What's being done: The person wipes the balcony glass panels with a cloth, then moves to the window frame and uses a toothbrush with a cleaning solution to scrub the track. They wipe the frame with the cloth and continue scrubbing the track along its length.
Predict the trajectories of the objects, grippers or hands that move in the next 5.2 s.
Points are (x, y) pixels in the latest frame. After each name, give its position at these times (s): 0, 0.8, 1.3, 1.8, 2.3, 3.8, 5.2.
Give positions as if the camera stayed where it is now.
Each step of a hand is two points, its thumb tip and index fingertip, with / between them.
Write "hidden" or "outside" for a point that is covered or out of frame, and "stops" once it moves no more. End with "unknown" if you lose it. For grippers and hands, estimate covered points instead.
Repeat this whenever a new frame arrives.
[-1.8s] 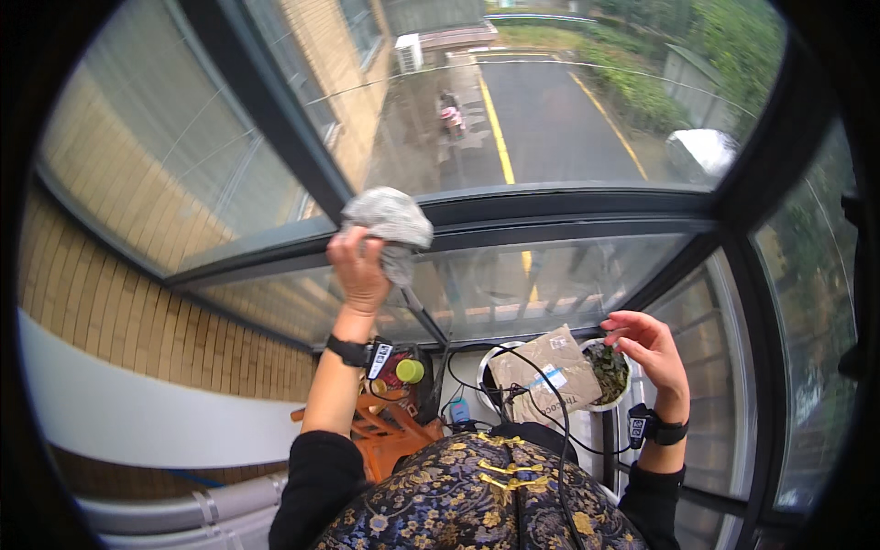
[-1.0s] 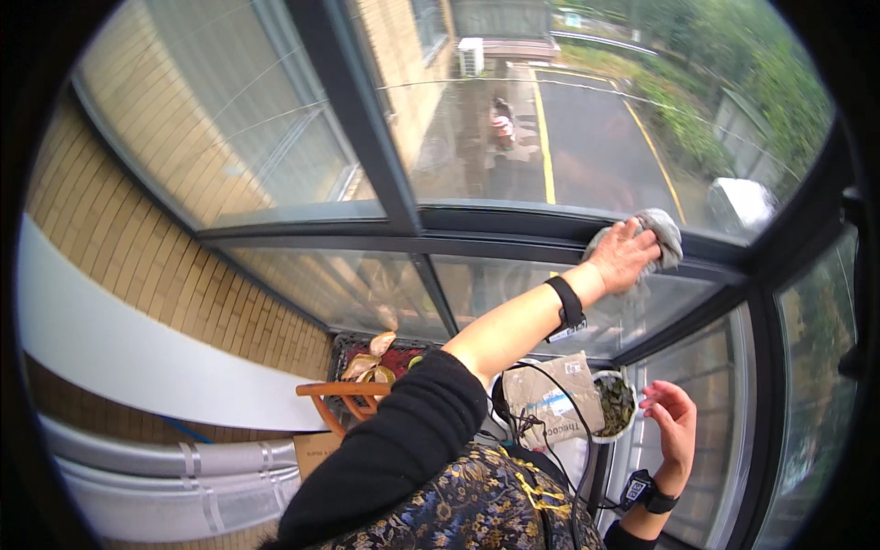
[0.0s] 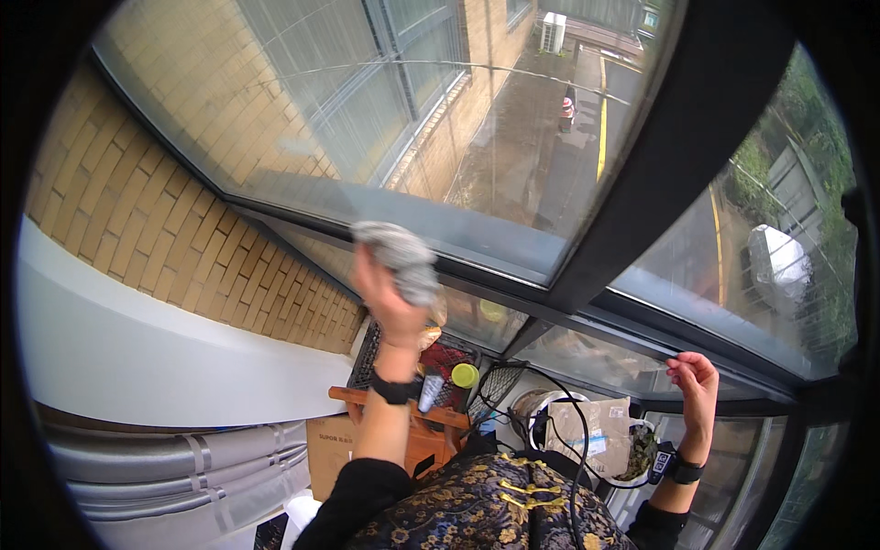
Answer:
grey cleaning cloth: (399, 260) (278, 222) (235, 200) (465, 299) (713, 363) (638, 347) hidden
left hand: (418, 266)/(378, 240) (271, 215)/(255, 205) (236, 201)/(236, 194) (478, 307)/(441, 274) (702, 376)/(715, 349) (624, 364)/(640, 325) unknown
right hand: (680, 365)/(679, 356) (692, 359)/(691, 362) (688, 362)/(690, 369) (673, 362)/(678, 347) (704, 490)/(709, 479) (701, 459)/(703, 453) (759, 366)/(781, 367)

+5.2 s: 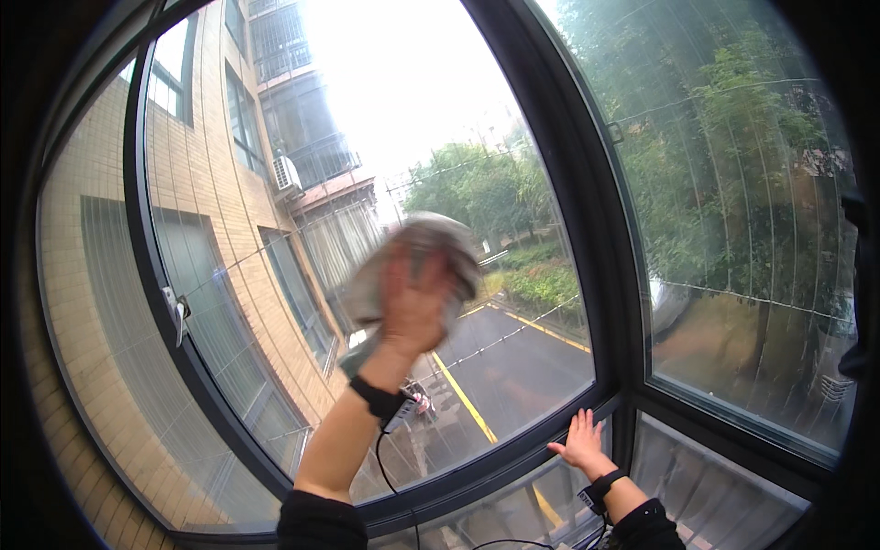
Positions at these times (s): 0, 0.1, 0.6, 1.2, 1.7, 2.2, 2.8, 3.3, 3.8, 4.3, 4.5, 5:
grey cleaning cloth: (419, 268) (501, 290) (357, 105) (303, 100) (479, 96) (189, 173) (405, 471) (312, 205) (517, 337) (427, 305) (313, 221) (541, 216)
left hand: (430, 295)/(441, 269) (498, 310)/(522, 297) (342, 106)/(360, 85) (324, 100)/(321, 77) (471, 107)/(485, 86) (204, 157)/(189, 132) (397, 480)/(420, 473) (294, 166)/(279, 134) (507, 351)/(535, 338) (405, 311)/(427, 299) (305, 198)/(314, 177) (535, 217)/(543, 191)
right hand: (547, 447)/(577, 413) (546, 446)/(577, 415) (550, 447)/(583, 414) (548, 448)/(578, 413) (552, 447)/(585, 412) (559, 444)/(590, 409) (586, 460)/(602, 428) unknown

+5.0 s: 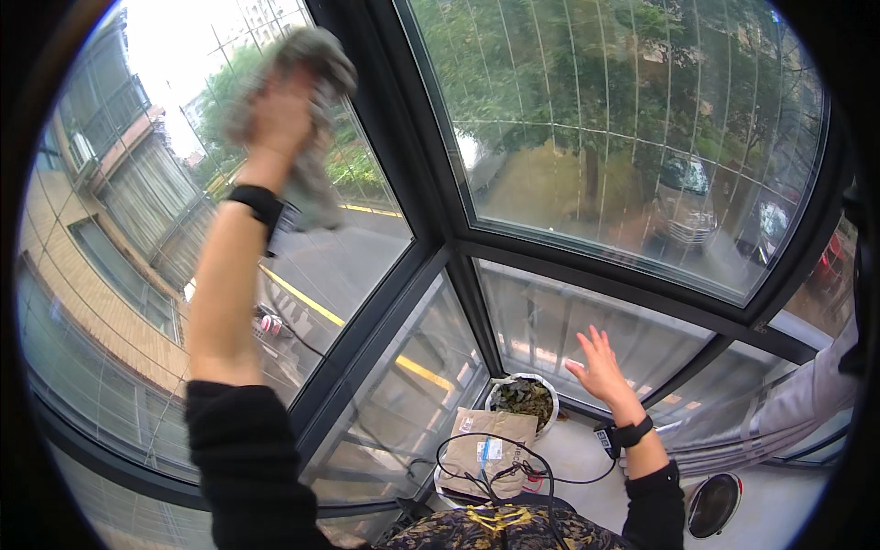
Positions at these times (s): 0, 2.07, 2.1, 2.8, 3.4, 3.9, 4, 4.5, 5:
grey cleaning cloth: (305, 94) outside outside outside hidden hidden hidden hidden hidden
left hand: (298, 96)/(305, 66) outside outside unknown
right hand: (567, 368)/(580, 336) (437, 508)/(413, 499) (434, 519)/(410, 512) outside unknown

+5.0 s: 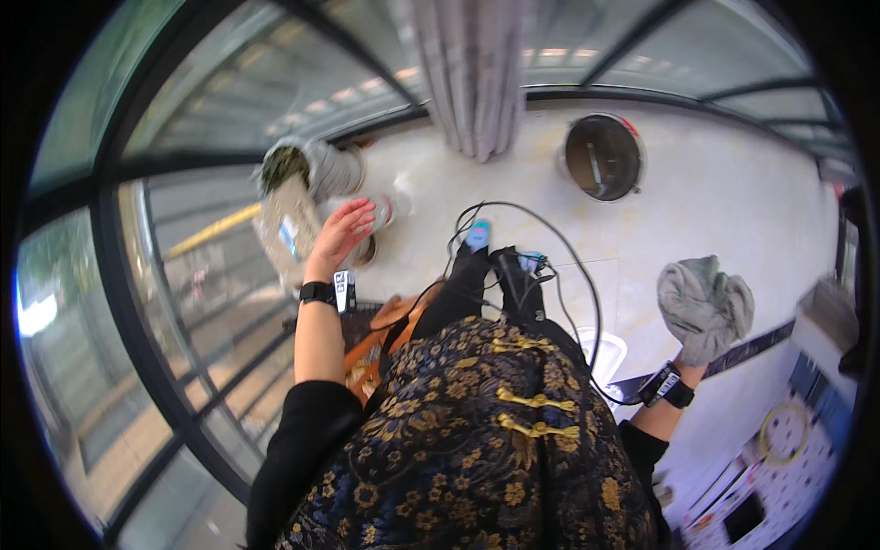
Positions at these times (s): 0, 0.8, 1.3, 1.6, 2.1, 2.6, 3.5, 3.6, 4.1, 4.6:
grey cleaning cloth: (704, 307) (675, 376) (612, 392) (546, 428) (391, 450) (317, 311) (294, 394) (292, 400) (285, 405) (294, 379)
metal bucket with red handle grip: (604, 157) (604, 157) (582, 161) (570, 158) (590, 171) (597, 195) (556, 393) (538, 416) (463, 448) (429, 437)
left hand: (360, 211)/(367, 201) (561, 134)/(562, 134) (571, 126)/(572, 120) (569, 119)/(574, 113) (590, 134)/(589, 130) (612, 181)/(608, 175) (581, 394)/(588, 393) (564, 418)/(570, 418) (489, 470)/(494, 472) (451, 461)/(456, 466)
right hand: (732, 292)/(721, 274) (687, 391)/(687, 380) (624, 411)/(624, 408) (555, 454)/(554, 447) (382, 480)/(383, 467) (296, 349)/(309, 339) (278, 414)/(285, 420) (279, 419)/(279, 422) (294, 426)/(279, 411) (321, 375)/(316, 389)

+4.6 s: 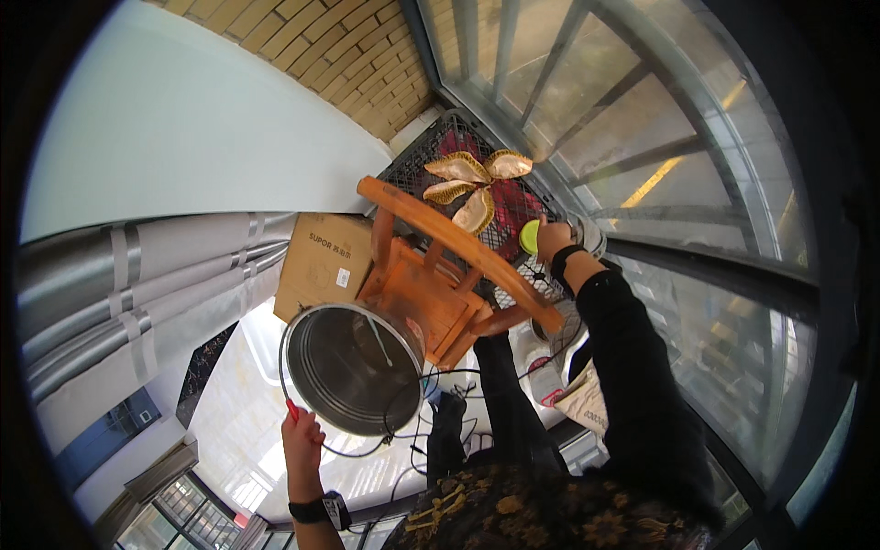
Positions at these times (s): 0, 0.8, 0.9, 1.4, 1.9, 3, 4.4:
grey cleaning cloth: (583, 236) (570, 238) (567, 235) (570, 316) (321, 534) (145, 412) (79, 315)
metal bucket with red handle grip: (352, 368) (360, 356) (357, 357) (318, 419) (277, 512) (241, 507) (98, 310)
lime green plastic cup: (533, 236) (527, 237) (526, 223) (538, 210) (256, 480) (132, 394) (73, 284)
left hand: (313, 414)/(302, 418) (329, 416)/(318, 422) (327, 415)/(317, 422) (305, 448)/(302, 453) (275, 517)/(275, 520) (241, 517)/(243, 521) (89, 310)/(88, 313)
right hand: (540, 266)/(543, 213) (526, 255)/(538, 221) (523, 240)/(544, 205) (542, 277)/(564, 185) (280, 528)/(236, 487) (133, 411)/(122, 386) (70, 304)/(70, 283)

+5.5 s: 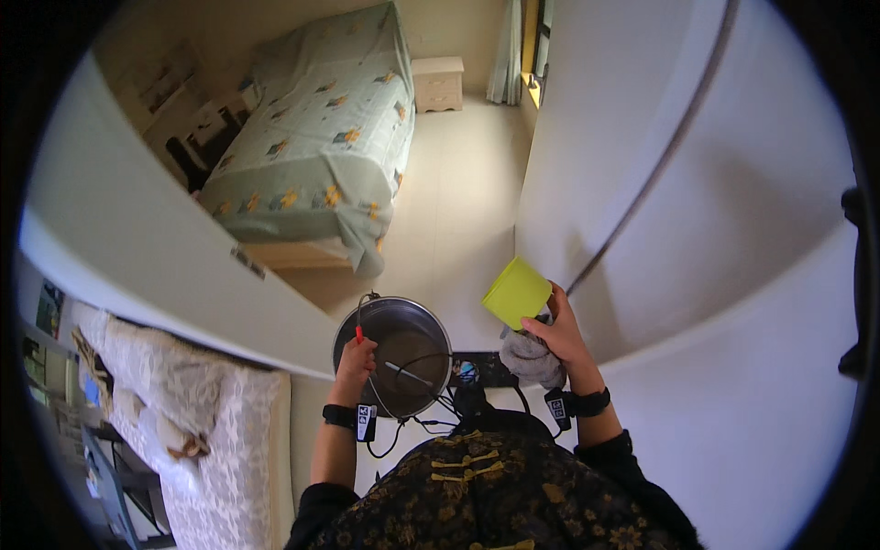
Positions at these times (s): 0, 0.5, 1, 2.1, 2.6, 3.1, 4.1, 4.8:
grey cleaning cloth: (529, 356) (494, 198) (495, 143) (545, 144) (532, 157) (510, 177) (497, 198) (531, 146)
metal bucket with red handle grip: (393, 356) (390, 195) (413, 132) (463, 96) (500, 123) (526, 168) (531, 197) (532, 142)
lime green plastic cup: (517, 293) (489, 157) (503, 119) (571, 139) (560, 161) (534, 192) (516, 216) (554, 150)
white door with metal lever handle: (605, 151) (605, 151) (605, 151) (564, 161) (546, 172) (544, 209) stops
left hand: (374, 342)/(366, 343) (378, 197)/(370, 196) (410, 144)/(404, 141) (456, 108)/(454, 106) (492, 136)/(492, 135) (517, 179)/(517, 176) (522, 207)/(521, 206) (554, 101)/(556, 102)
right hand: (519, 317)/(539, 276) (486, 170)/(507, 156) (497, 125)/(515, 123) (566, 134)/(567, 147) (555, 153)/(555, 168) (530, 180)/(527, 198) (514, 204)/(511, 222) (546, 142)/(552, 156)

